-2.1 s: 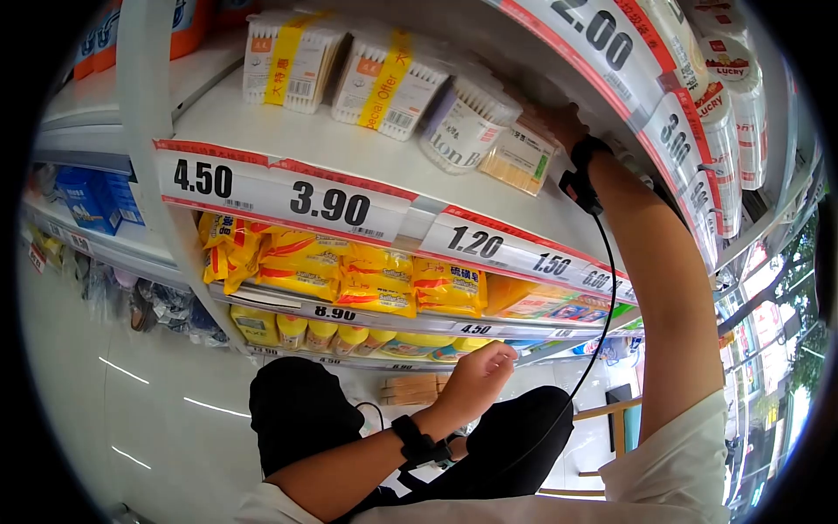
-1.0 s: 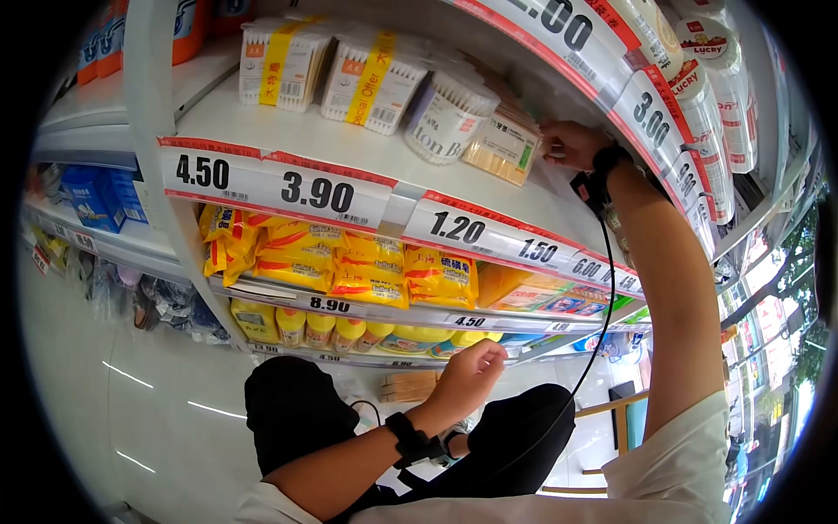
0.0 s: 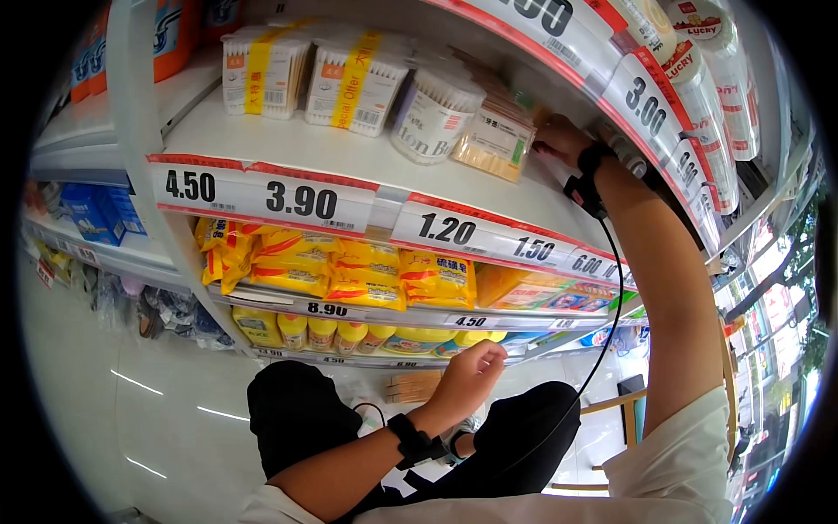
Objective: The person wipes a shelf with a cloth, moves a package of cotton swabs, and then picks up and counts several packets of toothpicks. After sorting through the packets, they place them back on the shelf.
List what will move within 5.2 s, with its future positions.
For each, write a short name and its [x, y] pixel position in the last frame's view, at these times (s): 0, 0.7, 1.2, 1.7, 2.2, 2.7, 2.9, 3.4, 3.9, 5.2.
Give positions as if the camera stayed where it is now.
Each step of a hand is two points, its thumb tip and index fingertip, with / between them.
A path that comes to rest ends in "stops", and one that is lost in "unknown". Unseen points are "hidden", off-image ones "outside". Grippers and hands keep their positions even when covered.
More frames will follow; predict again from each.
bunch of green-label toothpick packets: [528, 101] [533, 117] hidden hidden hidden hidden hidden hidden hidden hidden
bunch of green-label toothpick packets: hidden hidden [389, 437] [389, 437] [398, 421] [387, 419] [387, 420] [391, 421] [378, 412] [476, 399]
left hand: [501, 358]/[503, 358] [499, 359]/[501, 358] [452, 365]/[455, 365] [399, 397]/[394, 398] [398, 439]/[370, 408] [402, 431]/[376, 409] [389, 434]/[368, 406] [393, 439]/[369, 411] [391, 429]/[368, 410] [443, 406]/[431, 388]
right hand: [524, 134]/[527, 131] [548, 130]/[555, 136] [609, 236]/[607, 220] [493, 349]/[475, 347] [478, 371]/[466, 370] [484, 386]/[473, 387] [483, 385]/[472, 384] [480, 386]/[471, 385] [480, 385]/[472, 389] [472, 389]/[454, 379]

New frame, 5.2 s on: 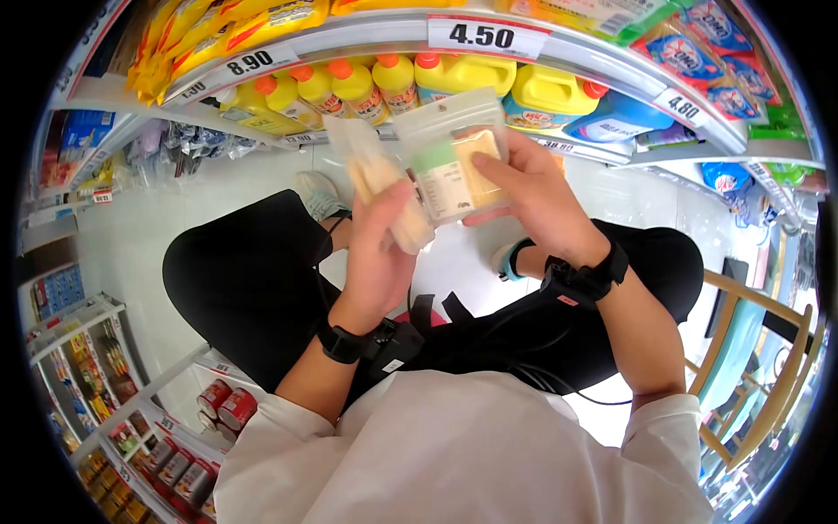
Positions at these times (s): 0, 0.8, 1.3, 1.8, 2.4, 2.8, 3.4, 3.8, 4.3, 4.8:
bunch of green-label toothpick packets: [426, 170] [420, 176] [436, 176] [441, 181] [415, 208] [442, 191] [446, 215] [442, 226] [432, 263] hidden
left hand: [399, 182]/[409, 152] [366, 177]/[398, 147] [393, 172]/[401, 150] [394, 177]/[393, 144] [435, 229]/[460, 183] [480, 242]/[437, 170] [492, 278]/[427, 156] [490, 289]/[440, 168] [439, 334]/[503, 246] [295, 429]/[500, 296]
right hand: [473, 158]/[455, 140] [473, 165]/[468, 134] [457, 188]/[459, 138] [466, 169]/[466, 134] [457, 189]/[461, 123] [416, 252]/[459, 117] [429, 254]/[435, 137] [431, 255]/[438, 138] [480, 270]/[452, 210] unknown

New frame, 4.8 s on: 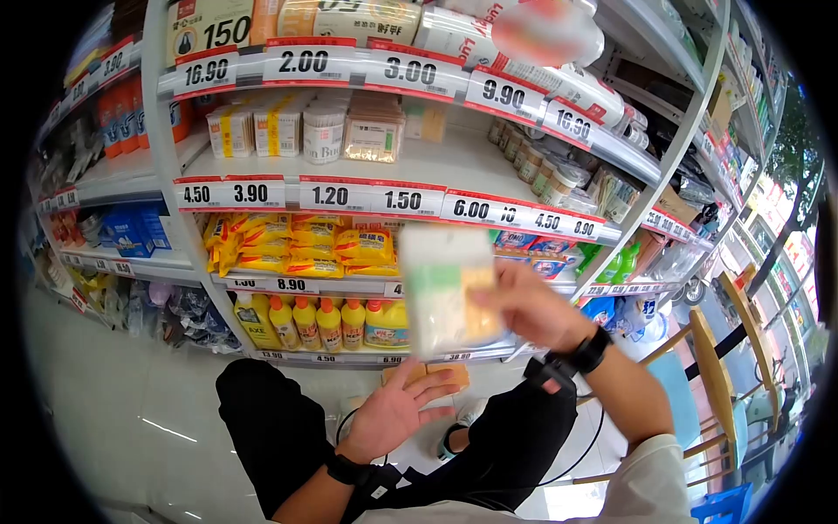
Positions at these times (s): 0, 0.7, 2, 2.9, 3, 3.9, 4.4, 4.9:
bunch of green-label toothpick packets: [449, 291] [452, 136] [426, 118] [419, 128] [419, 128] hidden hidden hidden
left hand: [377, 381]/[432, 352] [373, 379]/[411, 364] [398, 346]/[418, 336] [398, 365]/[416, 356] [388, 372]/[405, 362] [349, 430]/[336, 424] [363, 435]/[348, 431] [353, 413]/[336, 408]
right hand: [473, 287]/[451, 273] [464, 115]/[463, 119] [425, 136]/[438, 132] [448, 140]/[461, 122] [450, 161]/[456, 139] [420, 427]/[417, 420] [436, 448]/[434, 442] [436, 450]/[437, 448]

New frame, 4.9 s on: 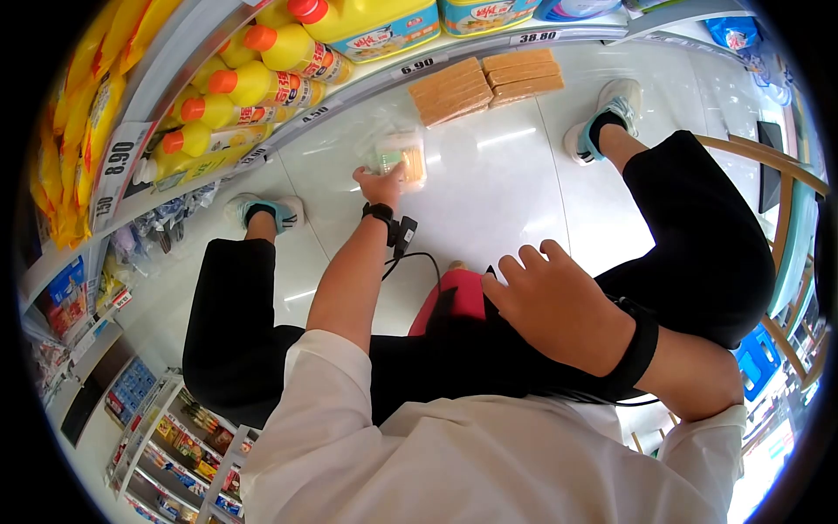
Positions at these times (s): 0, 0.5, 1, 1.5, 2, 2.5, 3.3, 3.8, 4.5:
larger bunch of green-label toothpick packets: [397, 157] [406, 154] [405, 156] [408, 160] [362, 236] [274, 238] [240, 208] [302, 158] [296, 171]
left hand: [394, 160]/[370, 162] [406, 154]/[383, 149] [410, 153]/[383, 150] [411, 157]/[401, 152] [389, 230]/[387, 200] [284, 199]/[339, 154] [239, 207]/[274, 157] [302, 196]/[335, 158] [307, 200]/[332, 155]
right hand: [517, 296]/[520, 293] [519, 297]/[521, 294] [516, 296]/[515, 286] [511, 296]/[510, 286] [448, 252]/[473, 172] [357, 231]/[365, 157] [406, 177]/[402, 139] [455, 77]/[439, 62] [450, 99]/[440, 80]

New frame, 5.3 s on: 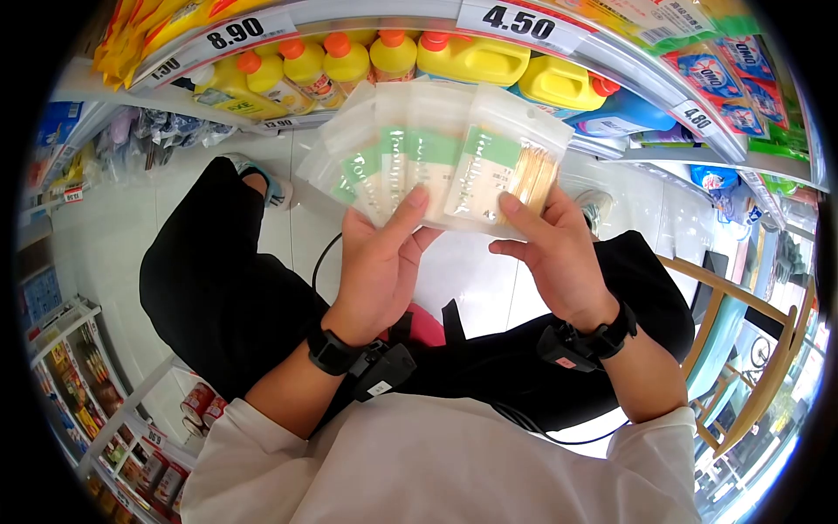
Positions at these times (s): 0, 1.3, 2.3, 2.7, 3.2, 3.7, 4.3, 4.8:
larger bunch of green-label toothpick packets: [439, 160] [452, 179] [476, 191] [476, 209] [413, 250] [399, 247] [422, 244] [421, 254]
left hand: [418, 187]/[420, 153] [463, 221]/[449, 187] [487, 260]/[473, 199] [447, 243]/[460, 197] [412, 219]/[455, 202] [421, 211]/[442, 170] [398, 233]/[433, 196] [399, 231]/[434, 190]
right hand: [514, 191]/[505, 177] [483, 223]/[511, 175] [456, 214]/[508, 146] [454, 271]/[548, 132] [432, 322]/[475, 166] [466, 276]/[521, 149] [481, 260]/[491, 173] [502, 238]/[504, 153]

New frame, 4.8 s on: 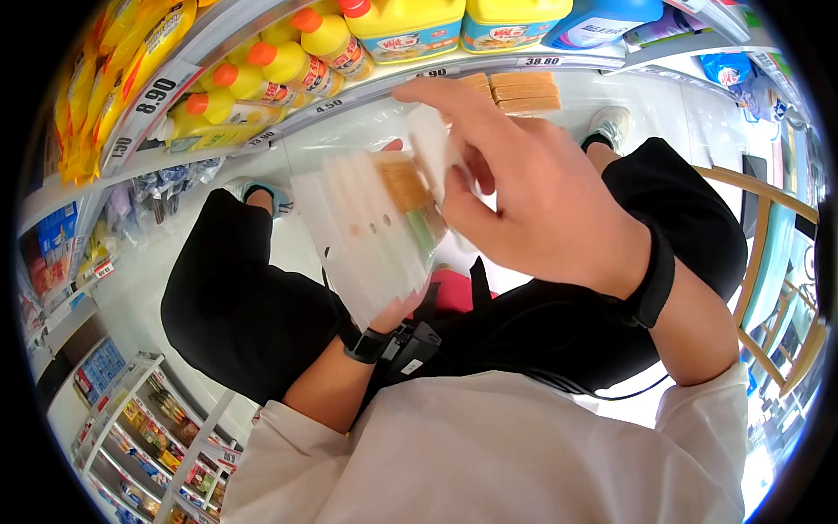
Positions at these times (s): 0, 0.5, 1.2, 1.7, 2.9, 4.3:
larger bunch of green-label toothpick packets: [373, 229] [372, 232] [370, 225] [363, 227] [372, 225] [386, 213]
left hand: [351, 211]/[393, 154] [345, 183]/[389, 131] [362, 213]/[405, 156] [364, 211]/[406, 153] [387, 222]/[414, 170] [347, 200]/[391, 151]
right hand: [454, 186]/[408, 89] [488, 162]/[412, 70] [481, 181]/[408, 76] [455, 199]/[391, 105] [417, 232]/[388, 173] [446, 212]/[455, 203]

